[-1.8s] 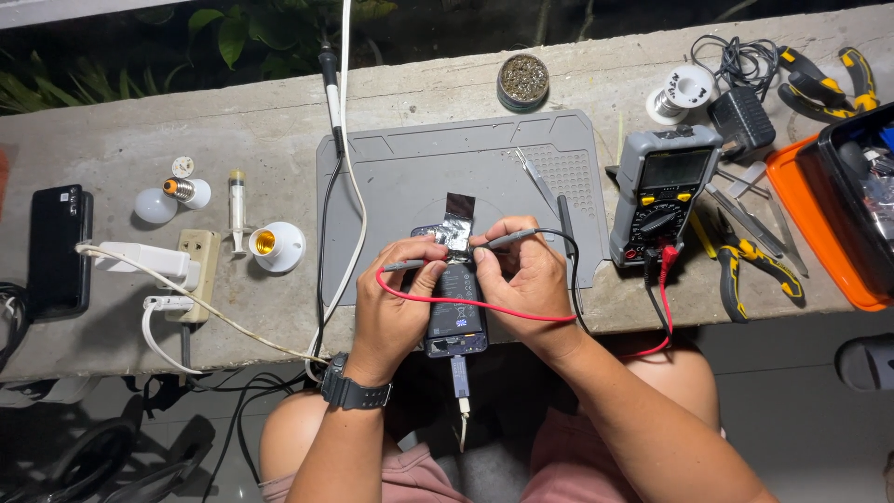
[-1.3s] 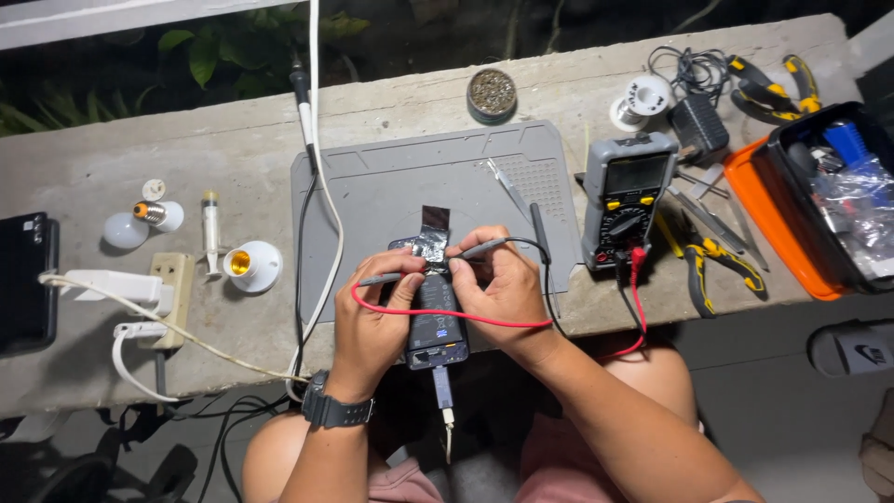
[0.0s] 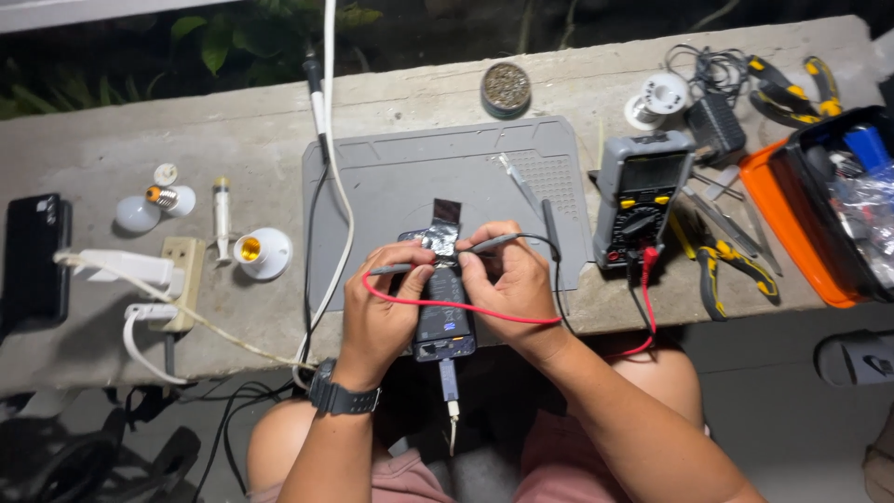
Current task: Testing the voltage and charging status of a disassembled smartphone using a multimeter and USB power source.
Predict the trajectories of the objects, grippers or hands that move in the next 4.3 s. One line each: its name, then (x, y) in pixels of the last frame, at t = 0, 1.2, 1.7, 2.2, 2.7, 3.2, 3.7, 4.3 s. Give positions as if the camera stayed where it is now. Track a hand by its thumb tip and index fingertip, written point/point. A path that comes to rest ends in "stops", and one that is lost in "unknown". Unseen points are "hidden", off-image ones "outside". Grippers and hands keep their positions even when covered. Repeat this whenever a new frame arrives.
red-lead multimeter probe: (398, 268) (398, 272) (433, 286) (508, 271) (501, 223) (480, 225) (472, 230) (470, 243)
black-lead multimeter probe: (490, 243) (500, 240) (511, 268) (550, 241) (524, 225) (501, 231) (489, 236) (489, 249)
left hand: (431, 261)/(429, 262) (413, 268)/(412, 264) (439, 303)/(445, 291) (398, 274)/(402, 266) (425, 295)/(444, 287) (457, 331)/(444, 298) (472, 342)/(445, 295) (459, 317)/(445, 294)
right hand: (467, 256)/(473, 244) (475, 250)/(485, 242) (495, 265)/(479, 264) (534, 229)/(519, 237) (504, 222)/(490, 228) (476, 228)/(472, 231) (468, 235)/(467, 241) (465, 245)/(461, 258)

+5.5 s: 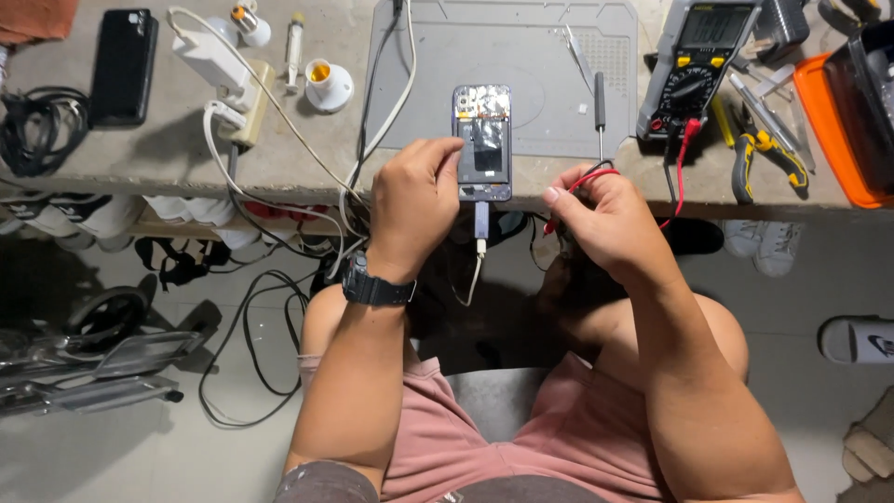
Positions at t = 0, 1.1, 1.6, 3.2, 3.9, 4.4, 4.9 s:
left hand: (453, 152)/(465, 146) (502, 177)/(511, 169) (476, 194)/(480, 181) (482, 194)/(460, 222) (524, 150)/(540, 100) (622, 282)/(618, 192) (455, 166)/(457, 137)
right hand: (548, 195)/(543, 200) (536, 233)/(530, 231) (528, 184)/(519, 181) (521, 170)/(522, 159) (495, 249)/(466, 165) (574, 214)/(519, 158) (519, 170)/(512, 147)

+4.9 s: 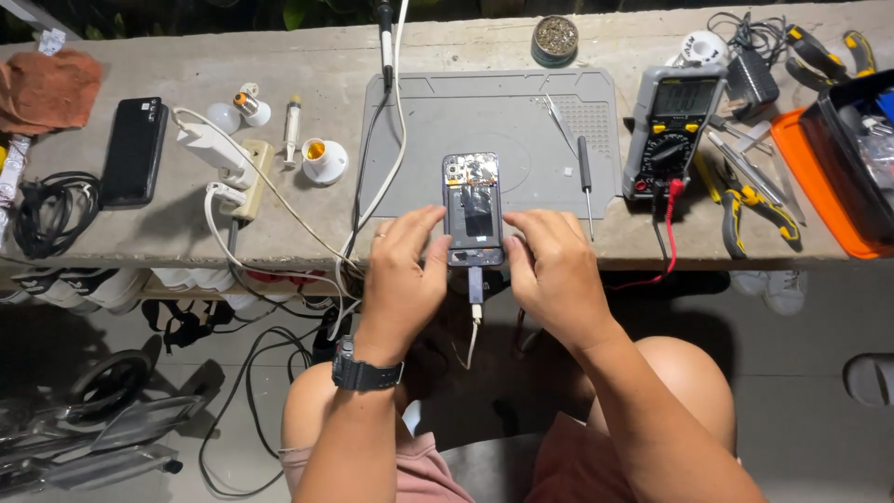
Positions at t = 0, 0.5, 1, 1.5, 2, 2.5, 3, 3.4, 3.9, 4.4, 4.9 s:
disassembled smartphone: (474, 210) (474, 210) (470, 200) (469, 198) (472, 192) (430, 184) (405, 167) (448, 196) (458, 217) (466, 224) (466, 225)
USB power tester with white cable: (475, 285) (475, 285) (474, 276) (472, 281) (455, 277) (439, 273) (429, 255) (411, 273) (408, 280) stops
left hand: (446, 236)/(446, 208) (454, 230)/(449, 197) (457, 232)/(443, 191) (483, 232)/(454, 193) (506, 246)/(459, 190) (424, 224)/(439, 203) (393, 212)/(398, 182) (416, 208)/(432, 190) (433, 222)/(456, 205) (435, 226)/(459, 211) (436, 229)/(460, 213)
right hand: (509, 236)/(501, 215) (484, 219)/(483, 198) (480, 221)/(496, 173) (499, 214)/(496, 173) (515, 201)/(513, 174) (459, 219)/(437, 193) (484, 210)/(480, 193) (435, 290)/(421, 272) (419, 288)/(408, 287) (407, 288)/(400, 291) (409, 288)/(401, 293)

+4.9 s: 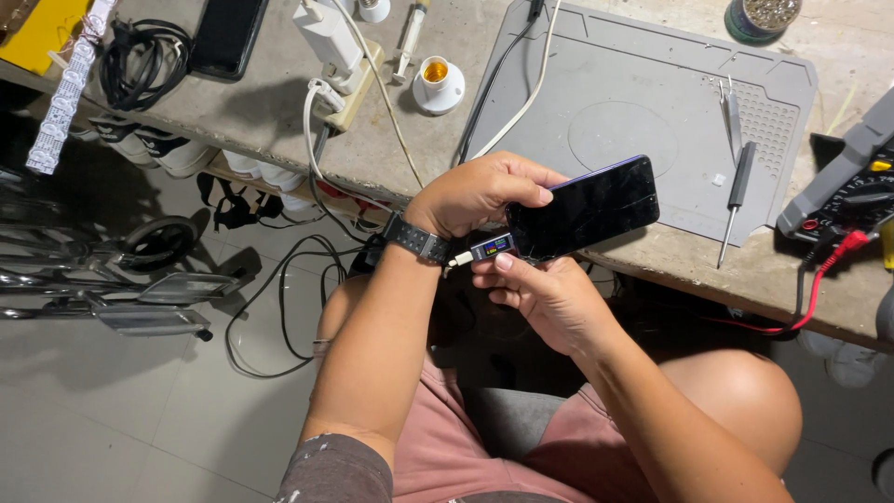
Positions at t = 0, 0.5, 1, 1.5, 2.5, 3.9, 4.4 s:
USB power tester with white cable: (492, 247) (491, 248) (490, 249) (491, 248) (492, 249) (494, 247) (491, 268)
right hand: (498, 258)/(485, 259) (496, 258)/(483, 259) (495, 258)/(485, 259) (494, 259)/(482, 260) (494, 259)/(484, 260) (499, 260)/(488, 258) (657, 198)/(647, 173)

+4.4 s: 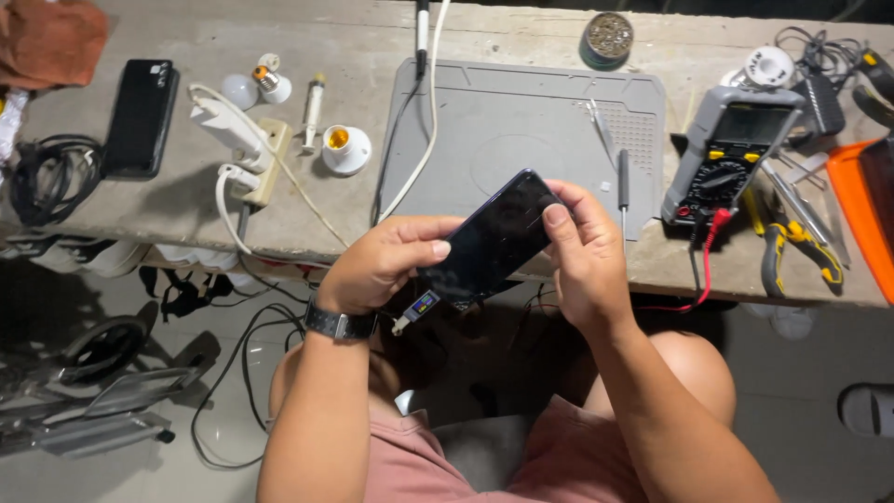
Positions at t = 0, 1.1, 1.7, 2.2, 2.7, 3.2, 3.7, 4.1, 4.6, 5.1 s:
disassembled smartphone: (492, 240) (534, 275) (533, 277) (523, 300) (520, 301) (520, 299) (549, 303) (537, 296) (538, 305) (541, 303)
USB power tester with white cable: (422, 306) (465, 333) (463, 339) (474, 385) (474, 387) (473, 381) (519, 379) (508, 381) (498, 378) (503, 374)
left hand: (449, 248)/(479, 217) (499, 275)/(532, 242) (505, 283)/(537, 250) (529, 311)/(541, 286) (528, 302)/(537, 280) (525, 303)/(536, 281) (569, 282)/(554, 247) (543, 269)/(575, 295) (526, 252)/(586, 298) (518, 256)/(583, 296)
right hand: (553, 214)/(542, 193) (650, 209)/(536, 222) (628, 204)/(542, 228) (587, 211)/(520, 243) (582, 215)/(515, 246) (595, 210)/(519, 234) (604, 194)/(538, 233) (603, 190)/(525, 223) (610, 205)/(534, 255) (588, 210)/(537, 256)

